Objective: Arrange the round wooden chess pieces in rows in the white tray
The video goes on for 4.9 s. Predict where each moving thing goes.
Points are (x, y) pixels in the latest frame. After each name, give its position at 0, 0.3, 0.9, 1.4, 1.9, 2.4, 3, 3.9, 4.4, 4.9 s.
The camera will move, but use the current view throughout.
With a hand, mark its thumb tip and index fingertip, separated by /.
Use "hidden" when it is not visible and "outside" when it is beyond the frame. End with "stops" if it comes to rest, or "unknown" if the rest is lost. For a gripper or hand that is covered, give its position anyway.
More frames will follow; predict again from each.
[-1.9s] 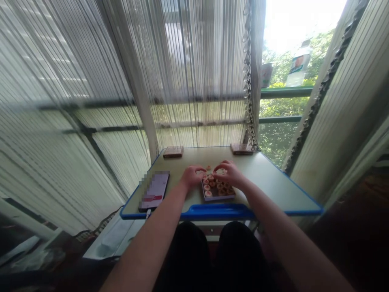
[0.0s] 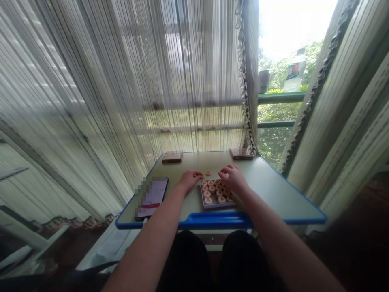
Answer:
round wooden chess piece: hidden hidden (199, 169) (211, 166) (211, 166) (200, 170) stops
round wooden chess piece: hidden hidden (223, 170) (215, 167) (214, 167) (218, 187) (215, 200) (215, 199) (215, 199) hidden
left hand: (202, 177)/(203, 176) (202, 177)/(201, 175) (201, 171)/(201, 169) (214, 168)/(215, 168) (213, 169)/(215, 166) (201, 179)/(206, 177) (203, 187)/(211, 186) stops
right hand: (219, 172)/(219, 175) (220, 171)/(219, 173) (223, 173)/(220, 171) (214, 169)/(211, 166) (214, 170)/(212, 167) (217, 188)/(216, 184) (215, 203)/(215, 197) stops

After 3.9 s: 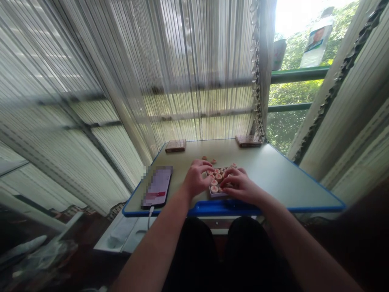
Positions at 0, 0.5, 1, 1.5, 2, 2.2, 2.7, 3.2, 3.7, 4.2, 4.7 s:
left hand: (210, 176)/(215, 173) (211, 176)/(216, 173) (211, 176)/(216, 174) (212, 176)/(217, 175) (212, 178)/(216, 177) (213, 183)/(219, 179) (216, 187)/(221, 180) (215, 183)/(220, 177) (215, 182)/(220, 178) (205, 156)/(208, 154) (207, 157)/(209, 155)
right hand: (223, 189)/(221, 188) (221, 188)/(222, 188) (221, 189)/(222, 187) (220, 188)/(222, 187) (222, 186)/(221, 188) (223, 186)/(222, 189) (224, 187)/(221, 189) (223, 187)/(221, 189) (224, 183)/(220, 180) (216, 161)/(215, 160) (216, 160)/(216, 160)

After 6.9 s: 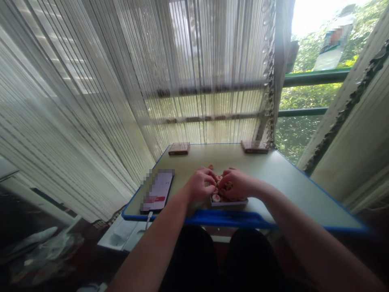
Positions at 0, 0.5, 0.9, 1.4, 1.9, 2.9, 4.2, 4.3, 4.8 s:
round wooden chess piece: (211, 167) (211, 167) (211, 167) (211, 167) (209, 158) (216, 158) (211, 168) stops
round wooden chess piece: hidden hidden hidden (236, 169) (228, 162) (220, 159) (223, 181) (222, 186) (221, 191)
left hand: (214, 186)/(218, 190) (214, 187)/(219, 189) (214, 186)/(218, 189) (201, 170)/(209, 164) (210, 159)/(213, 156) (219, 160)/(220, 157) (215, 179)/(216, 177) (216, 184)/(217, 181) (217, 190)/(223, 189)
right hand: (223, 193)/(220, 192) (222, 193)/(221, 195) (224, 191)/(223, 196) (239, 168)/(234, 164) (228, 163)/(225, 163) (219, 161)/(218, 158) (223, 187)/(221, 182) (223, 192)/(222, 186) (223, 193)/(222, 189)

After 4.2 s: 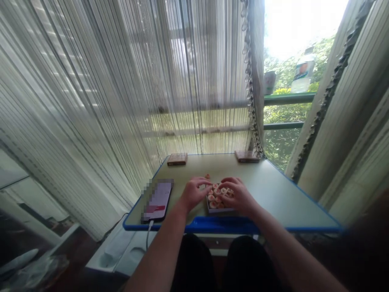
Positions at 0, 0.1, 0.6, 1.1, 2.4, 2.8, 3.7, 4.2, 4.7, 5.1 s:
round wooden chess piece: (208, 176) (208, 176) (208, 176) (208, 176) (208, 175) (209, 175) (219, 188) hidden hidden hidden
round wooden chess piece: (219, 189) (218, 194) (218, 199) hidden hidden hidden hidden hidden hidden hidden
left hand: (212, 188)/(213, 186) (213, 192)/(214, 190) (214, 198)/(219, 197) (214, 198)/(219, 196) (209, 174)/(207, 170) (210, 177)/(211, 177) (214, 183)/(215, 181) (214, 199)/(217, 197) (214, 200)/(217, 200) (217, 204)/(221, 205)
right hand: (219, 195)/(218, 190) (220, 199)/(218, 194) (219, 200)/(219, 197) (220, 200)/(219, 199) (217, 175)/(212, 175) (212, 176)/(209, 178) (221, 189)/(221, 187) (223, 207)/(224, 202) (223, 208)/(222, 204) (225, 208)/(223, 206)

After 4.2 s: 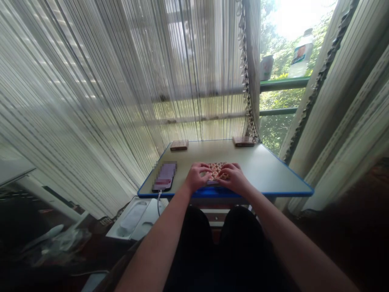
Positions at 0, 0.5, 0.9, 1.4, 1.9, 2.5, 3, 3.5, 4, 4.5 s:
left hand: (210, 174)/(213, 173) (210, 175)/(213, 174) (213, 177)/(216, 178) (213, 177)/(216, 178) (207, 162)/(211, 162) (208, 169)/(213, 170) (209, 166)/(213, 165) (209, 165)/(213, 165) (201, 165)/(206, 163) (209, 183)/(208, 159)
right hand: (217, 179)/(219, 177) (217, 180)/(217, 178) (219, 180)/(218, 179) (219, 180)/(218, 179) (221, 163)/(216, 164) (220, 169)/(215, 170) (219, 166)/(214, 165) (217, 165)/(214, 166) (220, 178)/(217, 157) (224, 185)/(216, 159)

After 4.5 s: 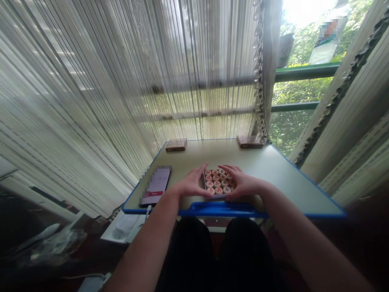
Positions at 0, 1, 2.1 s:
left hand: (209, 197)/(208, 165) (205, 181)/(209, 184) (208, 186)/(209, 189)
right hand: (228, 200)/(219, 166) (217, 192)/(211, 185) (219, 193)/(213, 189)

